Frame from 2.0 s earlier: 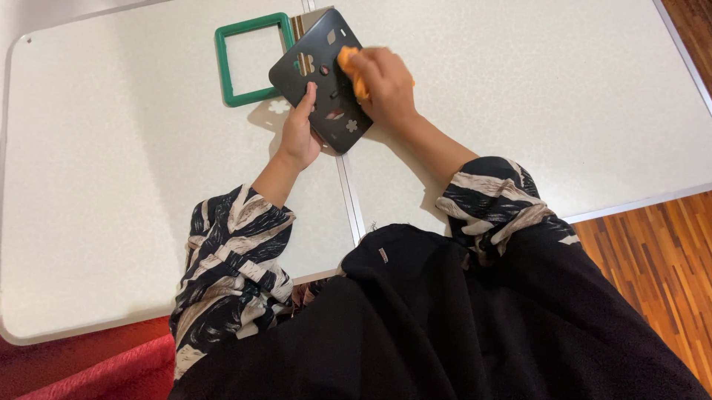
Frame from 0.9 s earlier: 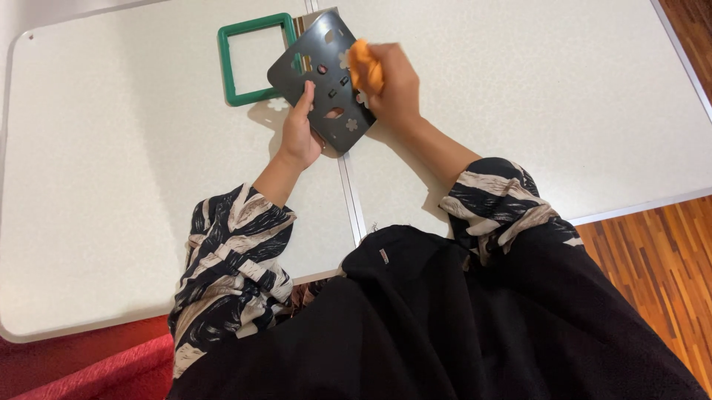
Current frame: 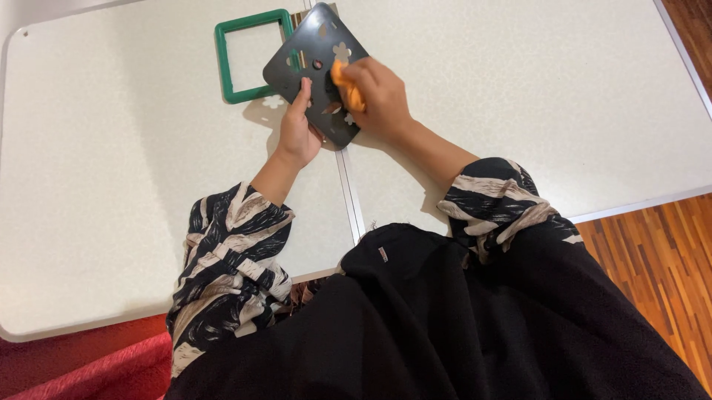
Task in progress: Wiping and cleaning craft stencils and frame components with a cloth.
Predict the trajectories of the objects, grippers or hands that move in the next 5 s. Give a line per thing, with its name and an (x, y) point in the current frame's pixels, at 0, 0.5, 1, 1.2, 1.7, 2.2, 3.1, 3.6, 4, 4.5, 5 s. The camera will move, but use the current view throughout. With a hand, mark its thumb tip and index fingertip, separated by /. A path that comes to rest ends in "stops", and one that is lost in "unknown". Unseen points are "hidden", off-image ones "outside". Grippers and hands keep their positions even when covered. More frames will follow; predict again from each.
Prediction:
black plastic plate with flower cutouts: (323, 74) (325, 74) (329, 69) (328, 72) (328, 70) (324, 78) (323, 71) (324, 72) (322, 74) (320, 85) (379, 47)
orange cloth: (348, 87) (368, 58) (335, 106) (353, 73) (340, 100) (357, 67) (339, 96) (363, 56) (338, 97) (399, 22) (438, 10)
left hand: (302, 80)/(327, 73) (305, 80)/(331, 71) (303, 78)/(329, 73) (304, 78)/(330, 70) (301, 77)/(326, 72) (302, 78)/(327, 70) (300, 75)/(327, 70) (301, 72)/(327, 63) (303, 71)/(330, 64) (308, 72)/(338, 68) (327, 69)/(317, 55)
right hand: (347, 92)/(344, 71) (370, 57)/(376, 40) (331, 125)/(326, 100) (357, 76)/(355, 54) (330, 124)/(328, 93) (355, 77)/(357, 51) (333, 120)/(328, 93) (367, 59)/(366, 37) (335, 124)/(322, 92) (401, 8)/outside (400, 13)/(409, 2)

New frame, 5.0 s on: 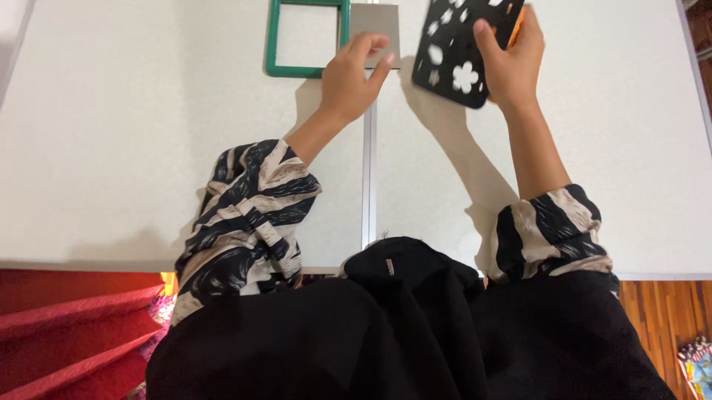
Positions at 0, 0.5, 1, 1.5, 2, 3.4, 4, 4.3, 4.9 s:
black plastic plate with flower cutouts: (465, 47) (463, 4) (472, 8) stops
orange cloth: (515, 30) (445, 10) (420, 4) (398, 62) (397, 65) (393, 53) (461, 35) (404, 35) (383, 81)
rectangular mirror pane with dark back: (376, 31) (376, 31) (376, 31) (376, 31) (393, 41) (419, 47) (438, 71) (437, 67) (420, 55)
left hand: (392, 55)/(384, 39) (397, 89)/(393, 57) (399, 109)/(403, 86) (383, 81)/(372, 52) (376, 75)/(354, 50) (369, 92)/(383, 70) (388, 112)/(396, 108) (390, 113)/(402, 94) (377, 120)/(386, 93)
right hand: (479, 22)/(490, 14) (456, 16)/outside (400, 7)/outside (386, 85)/(398, 44) (385, 90)/(396, 49) (378, 90)/(381, 43) (461, 29)/(466, 33) (388, 77)/(394, 22) (378, 113)/(380, 68)

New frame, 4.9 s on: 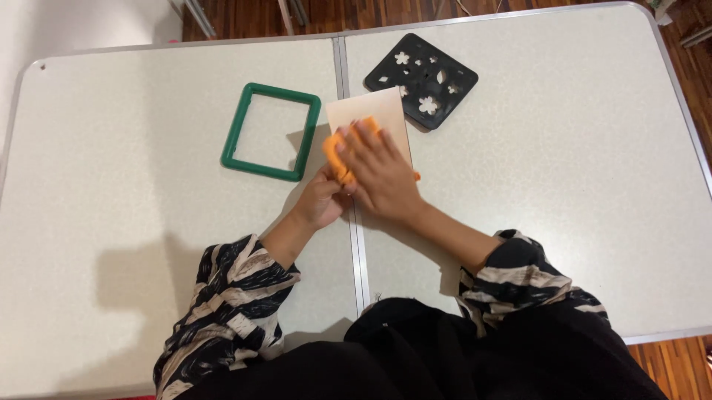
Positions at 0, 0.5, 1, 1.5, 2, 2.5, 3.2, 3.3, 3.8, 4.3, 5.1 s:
orange cloth: (348, 149) (368, 152) (375, 138) (359, 161) (363, 164) (368, 153) (371, 146) (389, 134) (398, 134) (380, 136) (359, 169)
rectangular mirror pane with dark back: (370, 133) (370, 140) (368, 149) (355, 133) (360, 135) (357, 128) (371, 146) (374, 153) (379, 163) (369, 157) (357, 133)
left hand: (351, 180)/(356, 153) (350, 199)/(363, 161) (350, 201)/(364, 161) (343, 182)/(348, 145) (341, 190)/(349, 156) (348, 186)/(353, 145) (353, 192)/(359, 169) (354, 195)/(361, 174) (353, 201)/(364, 181) (348, 197)/(358, 172) (344, 195)/(352, 151)
right hand: (348, 179)/(343, 138) (367, 180)/(367, 143) (370, 164)/(377, 126) (356, 186)/(347, 149) (354, 191)/(349, 150) (359, 183)/(355, 147) (367, 174)/(364, 136) (378, 160)/(382, 125) (381, 162)/(389, 125) (368, 167)/(364, 132) (353, 201)/(343, 164)

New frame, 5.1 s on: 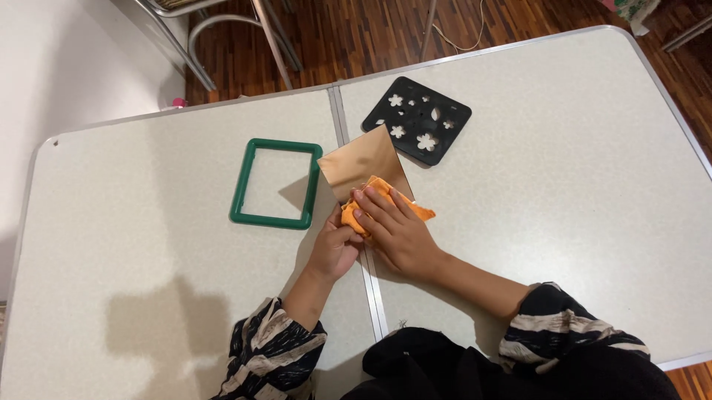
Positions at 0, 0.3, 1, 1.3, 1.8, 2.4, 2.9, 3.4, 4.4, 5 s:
orange cloth: (370, 207) (402, 169) (404, 173) (419, 169) (428, 164) (414, 178) (430, 172) (417, 180) (430, 181) (430, 173)
rectangular mirror pane with dark back: (365, 172) (378, 194) (379, 200) (385, 201) (390, 203) (358, 186) (379, 208) (366, 207) (381, 213) (376, 209)
left hand: (358, 232)/(360, 188) (367, 239)/(369, 217) (366, 246)/(368, 226) (368, 244)/(371, 224) (367, 245)/(374, 219) (358, 231)/(341, 232) (375, 227)/(376, 215) (371, 218)/(371, 211) (377, 225)/(377, 217) (376, 222)/(377, 217)
right hand: (368, 238)/(355, 204) (397, 197)/(393, 163) (394, 192)/(408, 153) (401, 181)/(417, 153) (409, 168)/(417, 157) (401, 181)/(402, 172) (406, 196)/(416, 173) (398, 201)/(405, 182) (405, 207)/(416, 186) (406, 199)/(416, 180)

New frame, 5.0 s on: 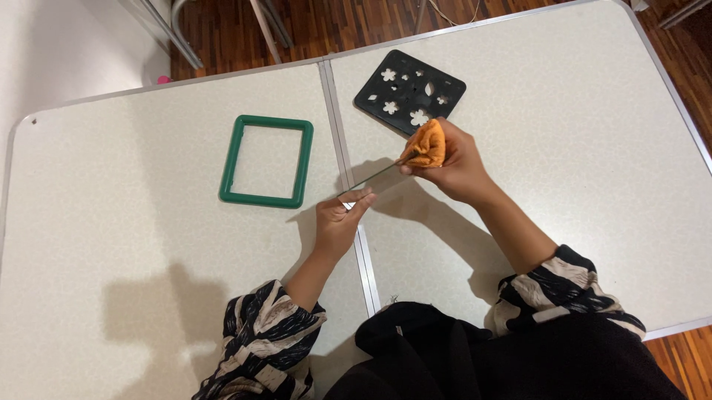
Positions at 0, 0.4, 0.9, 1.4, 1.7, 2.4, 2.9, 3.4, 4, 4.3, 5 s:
orange cloth: (425, 146) (426, 149) (411, 149) (363, 177) (386, 155) (397, 185) (426, 144) (361, 180) (363, 178) (394, 138) (376, 149)
rectangular mirror pane with dark back: (370, 183) (373, 183) (329, 154) (364, 169) (369, 185) (353, 175) (375, 181) (373, 162) (381, 167) (368, 184) (366, 189)
left hand: (370, 198)/(371, 193) (372, 199)/(373, 197) (336, 175)/(341, 173) (351, 196)/(361, 207) (347, 188)/(361, 198) (336, 195)/(357, 198) (367, 209)/(370, 180) (362, 223)/(372, 192) (363, 228)/(366, 198) (365, 219)/(368, 181) (369, 222)/(369, 195)
right hand: (401, 173)/(410, 153) (403, 170)/(412, 153) (391, 159)/(398, 150) (353, 219)/(351, 170) (374, 184)/(377, 145) (391, 197)/(379, 171) (392, 175)/(399, 149) (348, 249)/(339, 183) (345, 242)/(334, 181) (362, 189)/(374, 130) (362, 195)/(352, 150)

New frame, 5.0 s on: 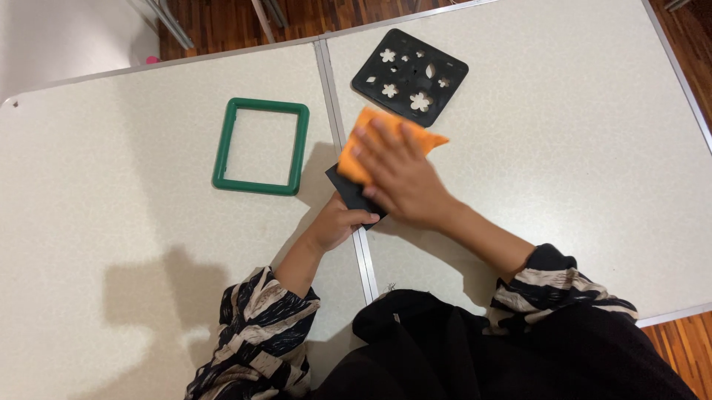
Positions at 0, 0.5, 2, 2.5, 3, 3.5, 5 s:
orange cloth: (378, 142) (400, 117) (420, 137) (419, 128) (421, 132) (428, 137) (358, 185)
rectangular mirror pane with dark back: (367, 183) (369, 180) (379, 179) (376, 180) (375, 178) (373, 158) (349, 171)
left hand: (369, 217)/(369, 190) (368, 216)/(371, 186) (372, 205)/(370, 175) (372, 207)/(371, 176) (369, 203)/(368, 171) (362, 195)/(363, 158) (311, 171)/(358, 158)
right hand: (364, 191)/(354, 144) (385, 158)/(391, 113) (406, 145)/(415, 146) (406, 145)/(405, 134) (408, 133)/(405, 138) (409, 159)/(414, 151) (358, 224)/(342, 176)

